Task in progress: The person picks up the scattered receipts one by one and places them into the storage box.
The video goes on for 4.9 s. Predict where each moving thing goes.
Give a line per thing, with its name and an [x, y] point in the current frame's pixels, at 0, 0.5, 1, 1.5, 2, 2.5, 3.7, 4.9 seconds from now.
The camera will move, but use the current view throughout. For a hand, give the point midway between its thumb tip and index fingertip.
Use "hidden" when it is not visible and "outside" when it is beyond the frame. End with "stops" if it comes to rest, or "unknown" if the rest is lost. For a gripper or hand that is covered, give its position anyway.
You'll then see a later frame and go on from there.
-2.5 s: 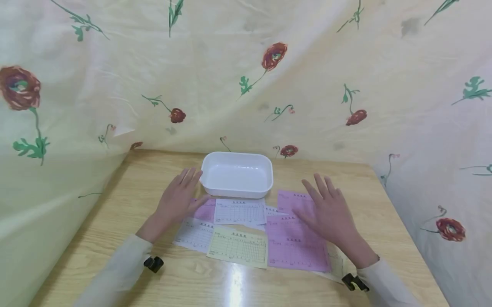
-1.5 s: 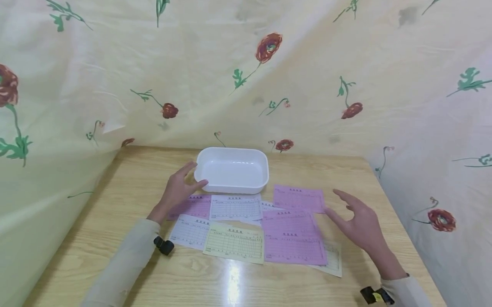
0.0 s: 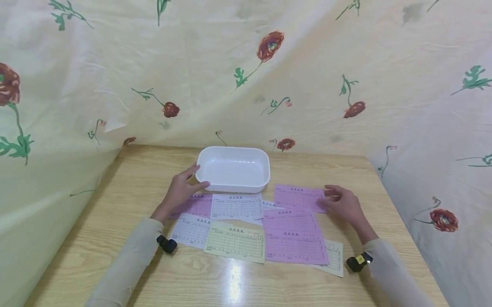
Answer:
pink receipt: [300, 198] [302, 198] [308, 191] [309, 172] [290, 155] [267, 150] [231, 160] [228, 174]
right hand: [330, 193] [330, 194] [338, 189] [341, 172] [322, 154] [297, 151] [258, 158] [257, 159]

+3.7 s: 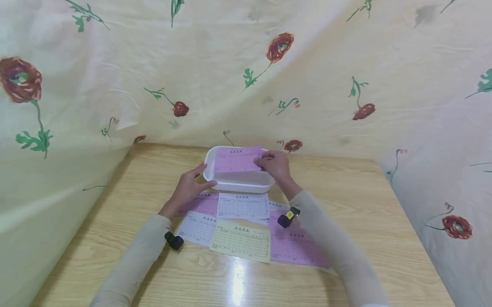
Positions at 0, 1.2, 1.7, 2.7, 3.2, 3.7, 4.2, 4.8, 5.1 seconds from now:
pink receipt: [238, 159] [234, 174] stops
right hand: [265, 159] [264, 160] [281, 160] [329, 201] [341, 222] [338, 234] [336, 238] stops

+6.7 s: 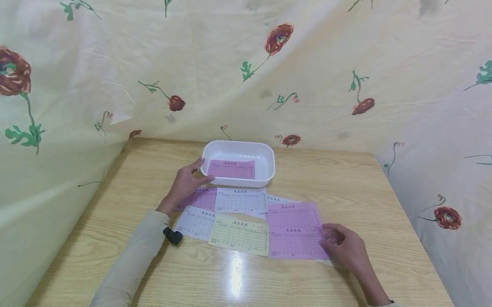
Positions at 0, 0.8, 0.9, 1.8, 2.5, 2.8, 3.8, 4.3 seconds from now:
pink receipt: [298, 242] [301, 239] [302, 237] [310, 203] [296, 174] [285, 166] [248, 155] [234, 158]
right hand: [331, 235] [334, 236] [336, 235] [347, 206] [330, 175] [318, 168] [279, 153] [263, 155]

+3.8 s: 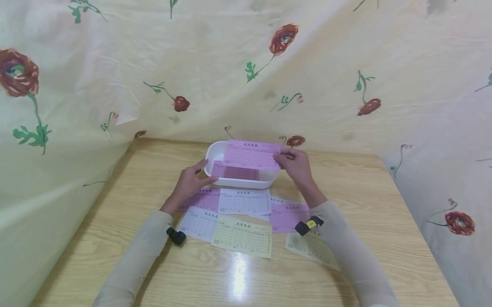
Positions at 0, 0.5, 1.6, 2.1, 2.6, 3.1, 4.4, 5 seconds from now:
pink receipt: [252, 155] [238, 158] [231, 171] stops
right hand: [283, 154] [267, 156] [263, 158] [278, 157] [285, 179] [281, 193] [276, 198] [277, 200]

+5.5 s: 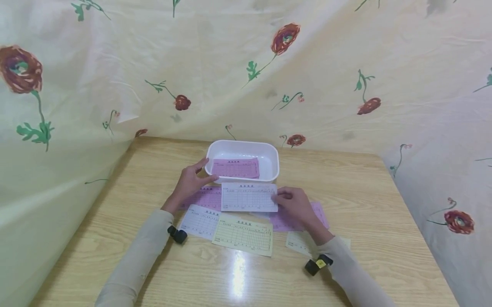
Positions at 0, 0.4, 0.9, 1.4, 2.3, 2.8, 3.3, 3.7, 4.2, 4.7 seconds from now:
white receipt: [249, 197] [251, 191] [252, 181] [253, 162] [245, 156] [239, 160] [238, 163] [237, 167] stops
right hand: [280, 197] [283, 191] [286, 180] [286, 165] [276, 157] [268, 158] [264, 158] [266, 157] [272, 155] [283, 173]

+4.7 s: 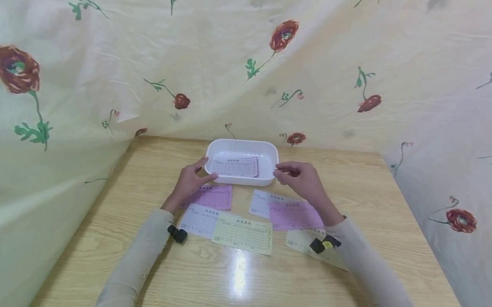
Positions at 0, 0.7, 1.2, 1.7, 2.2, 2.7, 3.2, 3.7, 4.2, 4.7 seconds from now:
yellow receipt: [242, 234] [242, 234] [242, 234] [243, 233] [244, 233] [246, 230] [247, 226] [248, 215] [249, 198] [253, 180]
right hand: [282, 171] [280, 213] [279, 223] [276, 229] [278, 230] [279, 226] [280, 220] [281, 211] [285, 193] [288, 176]

